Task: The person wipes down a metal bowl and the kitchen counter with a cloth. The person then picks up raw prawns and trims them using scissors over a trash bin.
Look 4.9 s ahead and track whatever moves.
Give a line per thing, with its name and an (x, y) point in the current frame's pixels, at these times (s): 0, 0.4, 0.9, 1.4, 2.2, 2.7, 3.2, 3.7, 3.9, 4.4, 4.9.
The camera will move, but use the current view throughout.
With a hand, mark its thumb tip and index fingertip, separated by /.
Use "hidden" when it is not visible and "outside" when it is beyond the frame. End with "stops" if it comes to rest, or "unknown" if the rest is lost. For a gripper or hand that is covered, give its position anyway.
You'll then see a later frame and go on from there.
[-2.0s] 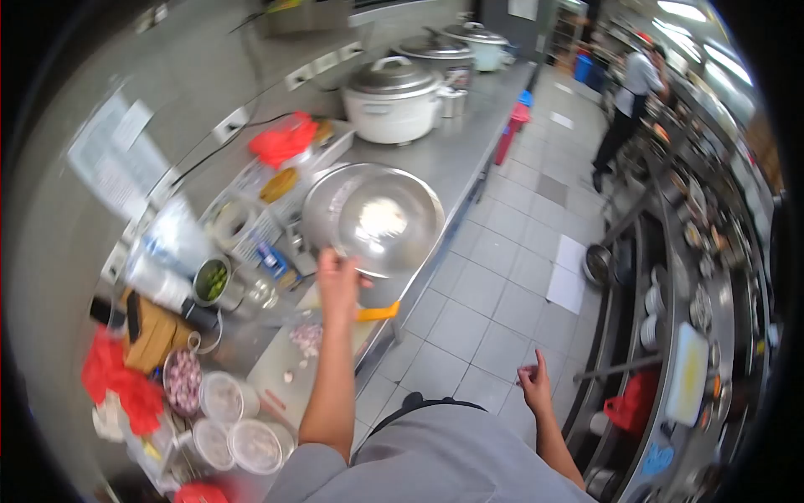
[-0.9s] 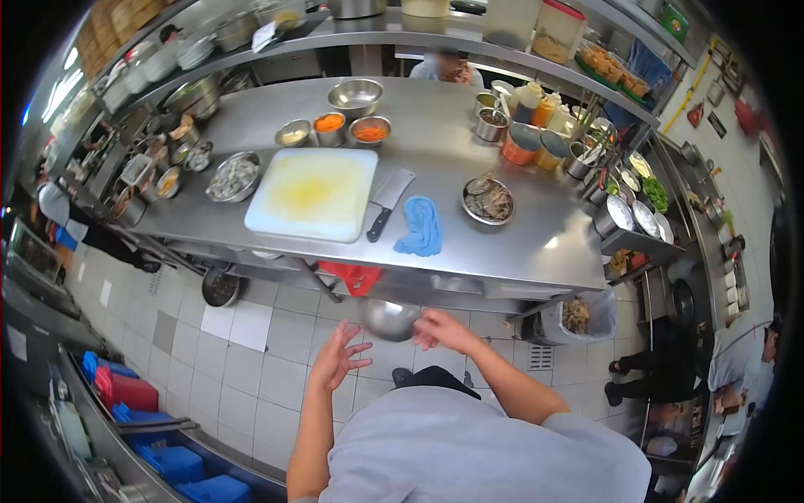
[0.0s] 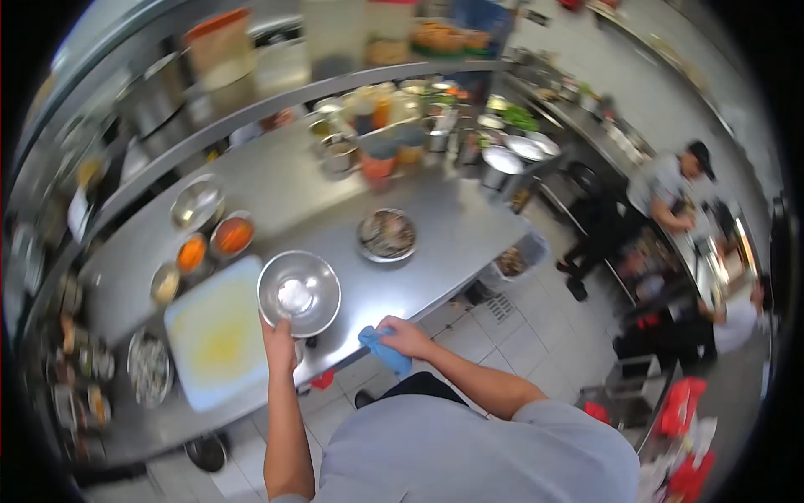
empty steel mixing bowl: (299, 293) (479, 288) (489, 307) (512, 327) (456, 224) stops
blue cleaning cloth: (384, 351) (467, 282) (493, 354) (500, 325) (479, 337) (397, 296) (384, 295) (372, 297) stops
left hand: (291, 322)/(272, 301) (455, 303)/(455, 265) (474, 308)/(490, 281) (497, 322)/(510, 298) (441, 255)/(424, 247) (392, 296)/(395, 287) (379, 302)/(366, 289) (371, 301)/(350, 288) unknown
right hand: (383, 344)/(379, 336) (462, 284)/(481, 271) (489, 348)/(482, 343) (503, 340)/(502, 325) (481, 325)/(473, 318) (453, 309)/(441, 302) (474, 396)/(463, 399) (481, 387)/(469, 390) stops

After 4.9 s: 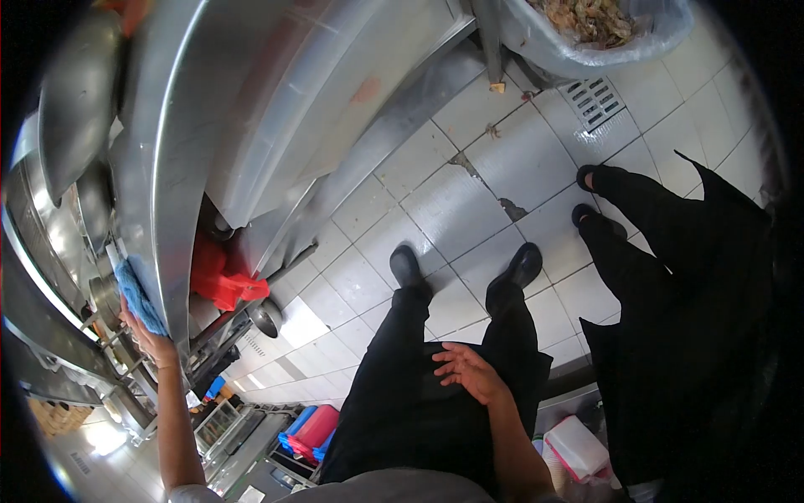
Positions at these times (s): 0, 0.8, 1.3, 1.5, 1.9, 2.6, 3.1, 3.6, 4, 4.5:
blue cleaning cloth: (138, 298) (127, 305) (120, 330) (125, 322) (145, 317) (130, 339) (126, 339) (138, 325) (152, 288) (143, 296)
left hand: (134, 315)/(122, 291) (137, 314)/(118, 299) (127, 336)/(113, 323) (130, 330)/(125, 318) (164, 330)/(145, 317) (146, 346)/(137, 345) (144, 344)/(122, 342) (155, 336)/(141, 327) (177, 308)/(157, 295) (154, 308)/(138, 293)
right hand: (459, 362)/(445, 347) (466, 364)/(458, 356) (434, 411)/(454, 386) (423, 436)/(440, 413) (428, 450)/(436, 440) (421, 351)/(429, 347) (441, 382)/(447, 374) (469, 380)/(480, 369) (526, 341)/(546, 326) (533, 400)/(543, 377)

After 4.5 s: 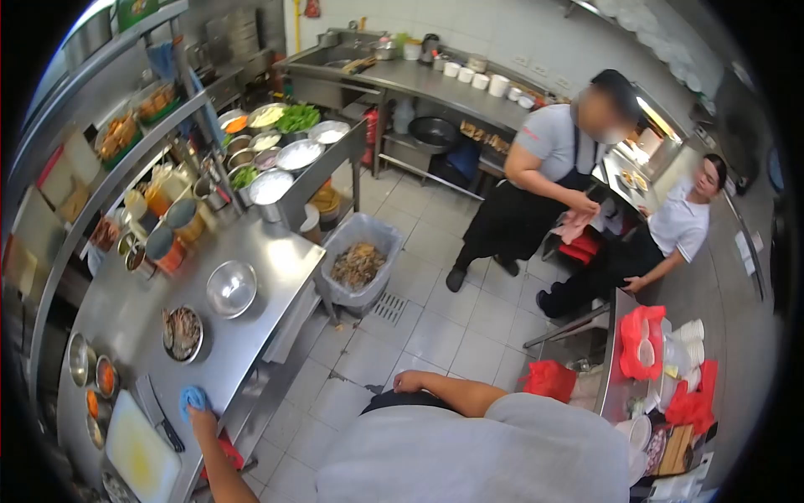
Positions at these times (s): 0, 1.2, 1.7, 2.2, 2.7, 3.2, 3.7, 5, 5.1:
left hand: (205, 405)/(184, 403) (226, 414)/(185, 405) (219, 409)/(186, 405) stops
right hand: (393, 394)/(394, 389) (375, 370)/(378, 368) (378, 377)/(382, 376) stops

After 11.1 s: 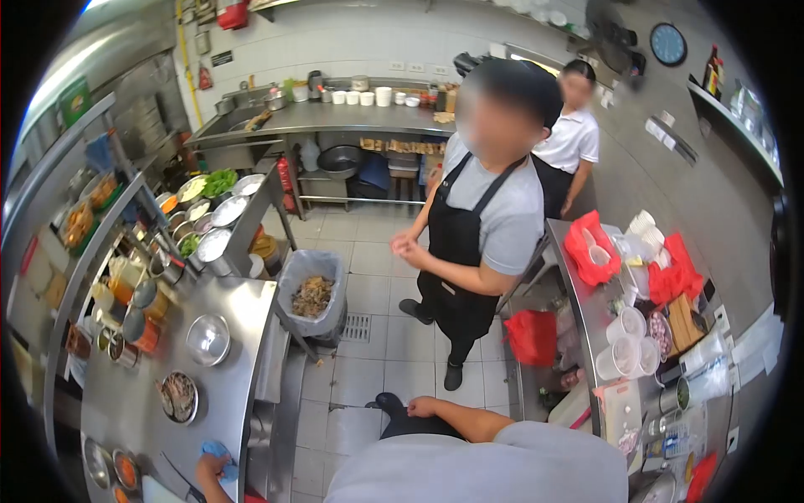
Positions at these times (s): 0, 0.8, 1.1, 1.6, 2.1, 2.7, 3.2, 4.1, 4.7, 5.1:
blue cleaning cloth: (220, 459) (218, 456) (217, 455) (209, 453) (176, 435) (172, 437) (173, 438) (174, 439) (176, 437) (169, 431)
red and black kitchen scissors: hidden hidden hidden hidden hidden (173, 261) (148, 265) (155, 285) (164, 291) (223, 304)
left hand: (229, 457)/(221, 471) (227, 453)/(219, 462) (224, 450)/(212, 460) (221, 448)/(209, 461) (188, 434)/(177, 442) (185, 433)/(177, 442) (185, 435)/(177, 443) (184, 435)/(176, 443) (174, 435)/(173, 441) (178, 414)/(170, 418)
right hand: (406, 418)/(409, 414) (393, 410)/(395, 406) (381, 383)/(382, 381) (273, 351)/(265, 349) (199, 281)/(196, 272) (167, 259)/(167, 250) (150, 267)/(147, 258) (166, 268)/(155, 287) (169, 292)/(164, 298) (230, 322)/(226, 306)

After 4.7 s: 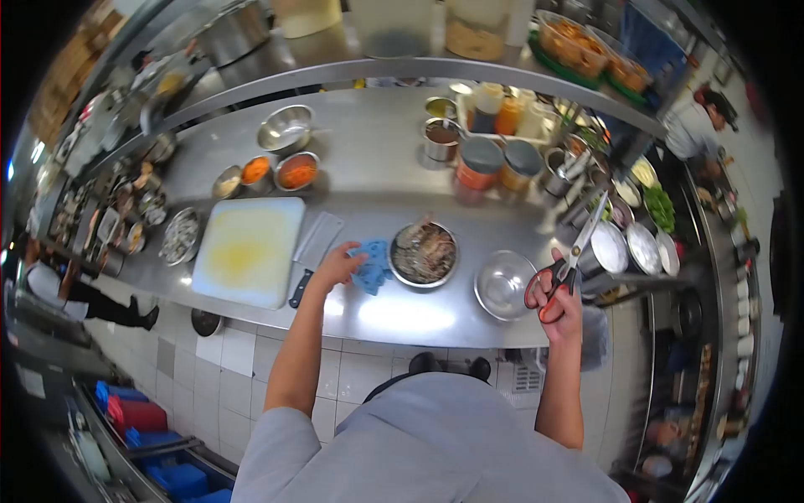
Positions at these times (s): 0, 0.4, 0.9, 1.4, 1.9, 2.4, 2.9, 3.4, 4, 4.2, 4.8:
empty steel mixing bowl: (506, 285) (506, 285) (512, 289) (532, 289) (554, 263) stops
steel bowl of raw whole prawns: (423, 254) (426, 254) (458, 252) (468, 256) stops
red and black kitchen scissors: (569, 260) (554, 304) (564, 292) (570, 302) (534, 328) (517, 347) (537, 362) (562, 366) (599, 362) (607, 355) (642, 368)
single raw prawn: hidden hidden hidden hidden hidden (456, 230) (465, 236) (463, 231) (455, 225) (471, 230) (634, 310)
left hand: (372, 266)/(363, 254) (402, 259)/(392, 243) (432, 256)/(422, 227) (417, 254)/(411, 245) (395, 254)/(389, 243) (432, 240)/(440, 233) (463, 250)/(452, 233) (463, 248)/(453, 235) (461, 243)/(452, 226) (479, 242)/(472, 227) (630, 321)/(631, 309)
right hand: (574, 285)/(555, 250) (537, 322)/(553, 305) (545, 300)/(563, 293) (551, 307)/(566, 299) (522, 327)/(535, 314) (504, 368)/(516, 348) (521, 383)/(531, 367) (549, 386)/(557, 368) (598, 380)/(598, 362) (609, 378)/(608, 350) (630, 389)/(648, 371)

